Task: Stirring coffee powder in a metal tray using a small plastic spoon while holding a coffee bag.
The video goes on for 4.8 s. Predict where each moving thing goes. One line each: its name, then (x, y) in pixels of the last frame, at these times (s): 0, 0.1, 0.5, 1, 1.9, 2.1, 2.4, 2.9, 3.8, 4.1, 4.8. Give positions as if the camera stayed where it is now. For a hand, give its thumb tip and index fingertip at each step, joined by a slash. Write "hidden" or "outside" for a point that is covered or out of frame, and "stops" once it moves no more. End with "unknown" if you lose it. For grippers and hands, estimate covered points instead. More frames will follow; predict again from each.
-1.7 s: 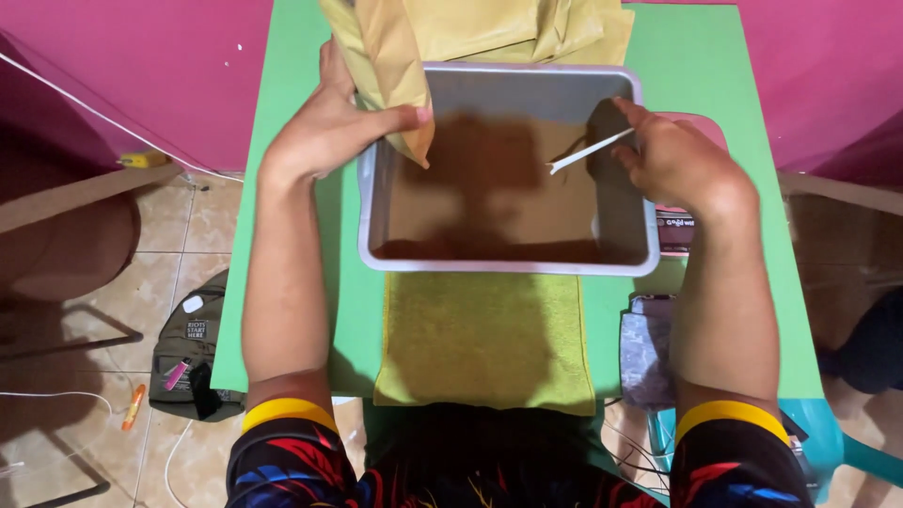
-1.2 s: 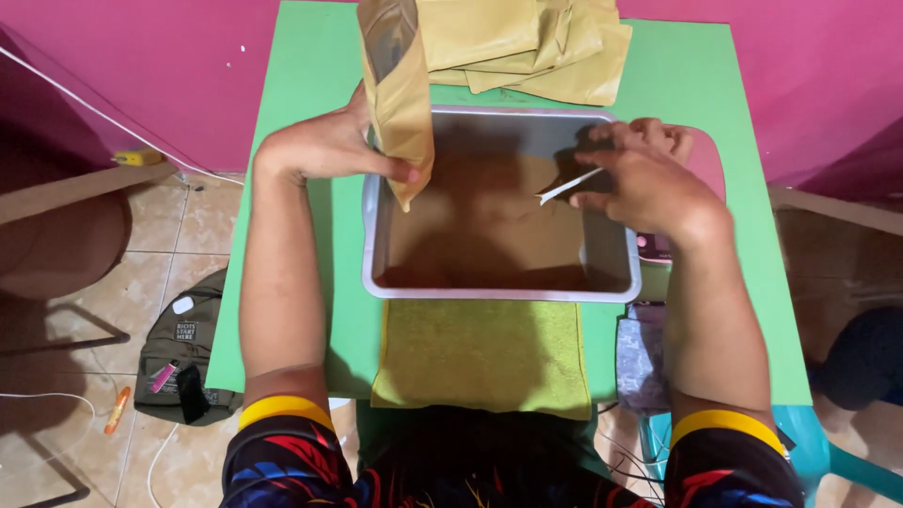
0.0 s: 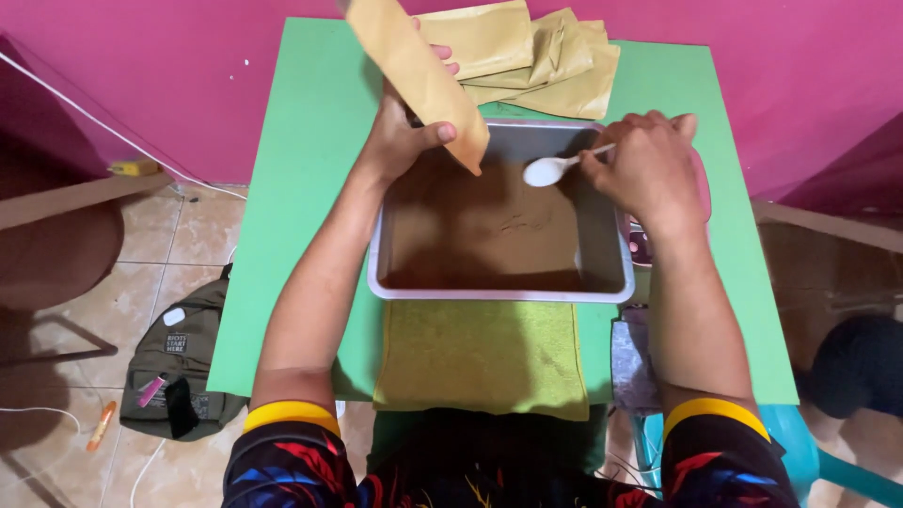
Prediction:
open kraft paper coffee bag: (420, 78) (425, 81) (400, 79) (482, 96) (456, 108) (403, 81) (343, 70) (397, 67) (415, 101) stops
small white plastic spoon: (567, 162) (563, 172) (561, 172) (559, 167) (540, 177) (551, 162) (561, 152) (543, 179) (548, 163) (553, 165) (554, 172)
left hand: (451, 128)/(416, 29) (454, 125)/(437, 46) (413, 104)/(404, 24) (504, 141)/(426, 30) (491, 160)/(409, 49) (479, 146)/(355, 46) (389, 85)/(255, 14) (436, 120)/(304, 14) (465, 145)/(437, 54) stops
right hand: (571, 159)/(586, 158) (574, 160)/(583, 162) (560, 167)/(573, 168) (557, 176)/(566, 174) (531, 189)/(550, 185) (558, 155)/(578, 153) (564, 154)/(580, 152) (543, 187)/(552, 186) (552, 161)/(572, 160) (554, 171)/(570, 162) (552, 178)/(567, 176)

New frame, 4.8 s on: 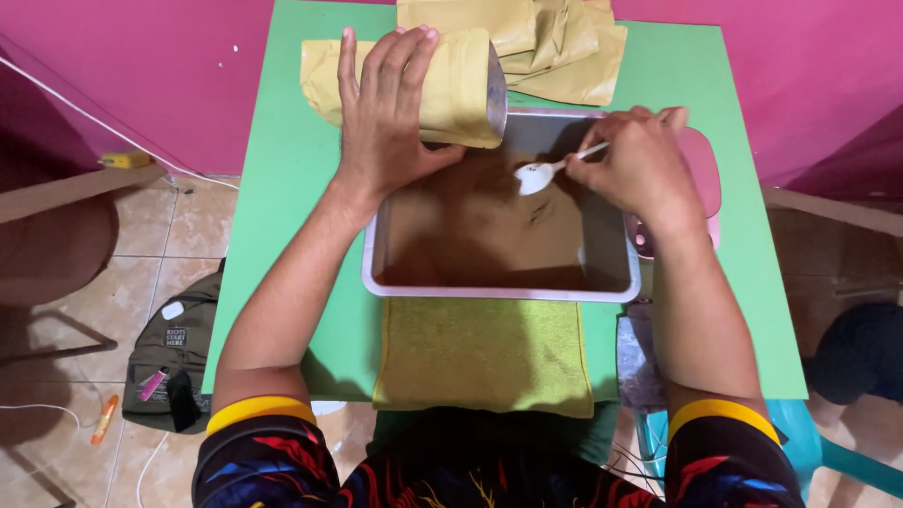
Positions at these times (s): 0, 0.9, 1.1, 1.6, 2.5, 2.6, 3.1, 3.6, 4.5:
small white plastic spoon: (560, 165) (536, 167) (556, 151) (538, 176) (552, 153) (549, 165) (544, 167) (545, 169) (535, 166)
right hand: (557, 171)/(572, 168) (538, 177)/(546, 171) (566, 141)/(582, 135) (541, 182)/(548, 182) (553, 163)/(567, 155) (555, 156)/(578, 151) (544, 178)/(552, 176) (540, 173)/(556, 170) (538, 170)/(551, 167)

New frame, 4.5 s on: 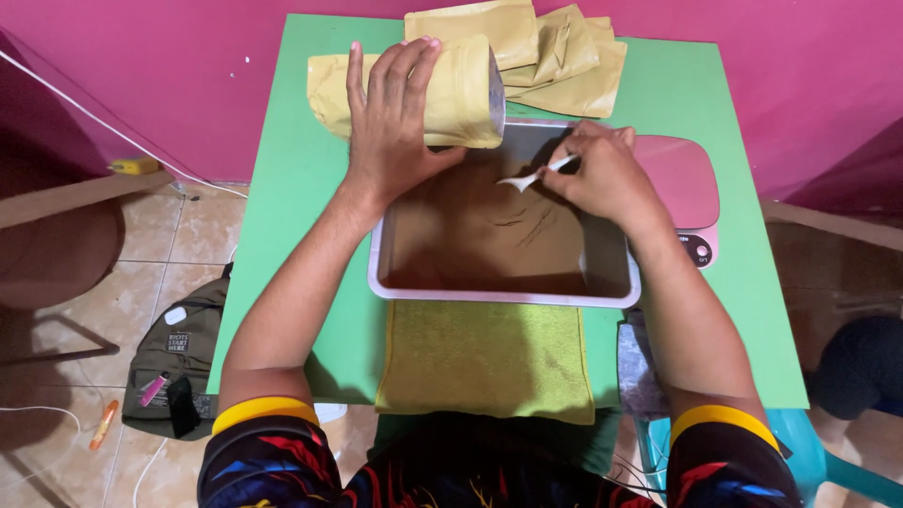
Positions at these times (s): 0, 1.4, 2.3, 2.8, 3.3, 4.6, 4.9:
small white plastic spoon: (539, 174) (533, 188) (549, 177) (528, 227) (509, 231) (542, 199) (512, 206)
right hand: (542, 177)/(555, 175) (545, 176)/(554, 169) (555, 180)/(565, 167) (526, 235)/(529, 224) (524, 220)/(521, 210) (582, 191)/(564, 196) (539, 212)/(530, 214)

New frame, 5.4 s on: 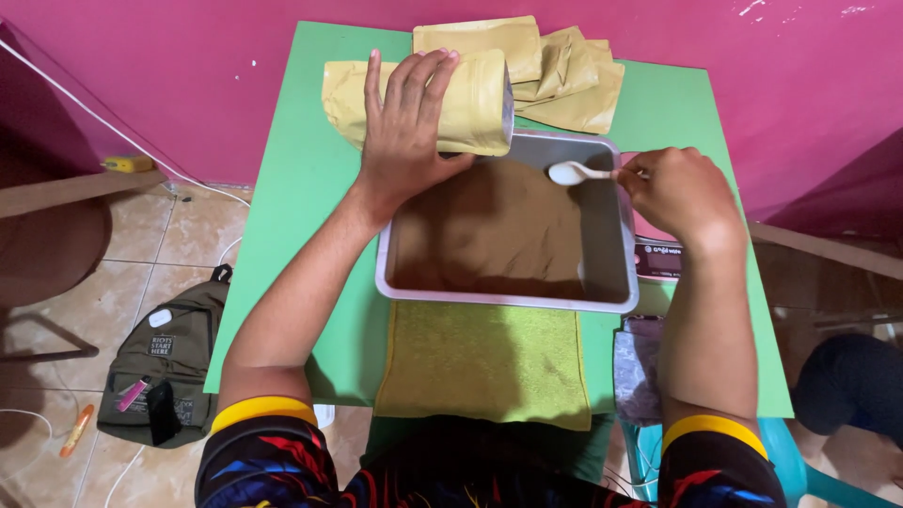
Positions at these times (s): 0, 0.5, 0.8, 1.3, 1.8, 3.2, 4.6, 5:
small white plastic spoon: (595, 174) (569, 171) (604, 160) (589, 168) (582, 156) (591, 149) (555, 165) (563, 151)
right hand: (624, 173)/(615, 180) (609, 176)/(595, 180) (602, 159)/(632, 161) (597, 149)/(622, 168) (593, 138)/(609, 166) (613, 125)/(632, 153) (565, 151)/(569, 173) (590, 136)/(593, 161)

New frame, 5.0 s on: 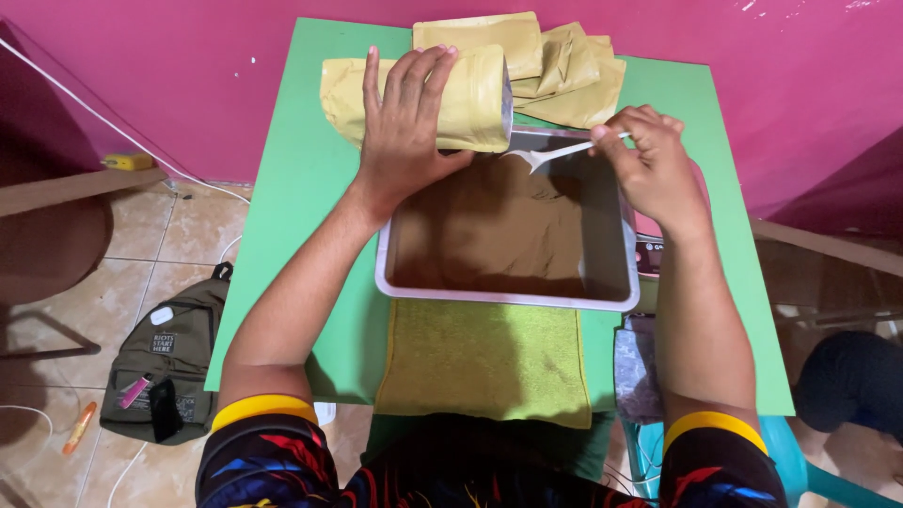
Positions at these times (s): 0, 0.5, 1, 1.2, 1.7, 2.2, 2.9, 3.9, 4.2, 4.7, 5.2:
open kraft paper coffee bag: (422, 99) (415, 99) (413, 99) (409, 97) (404, 94) (402, 96) (401, 103) stops
small white plastic spoon: (564, 150) (559, 168) (561, 159) (574, 155) (569, 165) (577, 159) (562, 171) (556, 161) (559, 153) (576, 167) (554, 171)
left hand: (475, 140)/(451, 53) (471, 146)/(443, 50) (467, 147)/(446, 52) (464, 147)/(437, 48) (465, 131)/(422, 46) (457, 139)/(424, 51) (460, 138)/(423, 50) (460, 142)/(422, 54) stops
right hand: (592, 134)/(595, 160) (572, 151)/(578, 171) (581, 138)/(579, 157) (600, 138)/(603, 151) (580, 152)/(590, 157) (597, 142)/(603, 150) (576, 145)/(602, 178) (579, 139)/(578, 162) (590, 133)/(595, 152) (588, 142)/(601, 158) (564, 156)/(573, 176)

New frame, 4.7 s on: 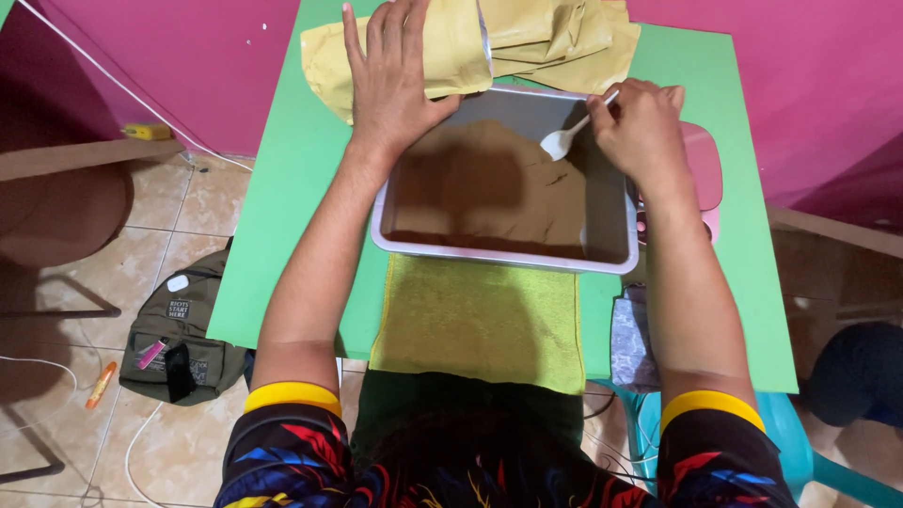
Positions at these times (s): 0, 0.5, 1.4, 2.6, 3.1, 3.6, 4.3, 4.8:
small white plastic spoon: (580, 126) (558, 130) (557, 130) (566, 113) (609, 144) (576, 141) (562, 121) (582, 125)
right hand: (594, 98)/(606, 116) (568, 112)/(577, 135) (567, 111)/(574, 132) (598, 94)/(600, 110) (620, 115)/(638, 134) (582, 126)/(589, 143) (588, 100)/(597, 116) (593, 102)/(617, 125)

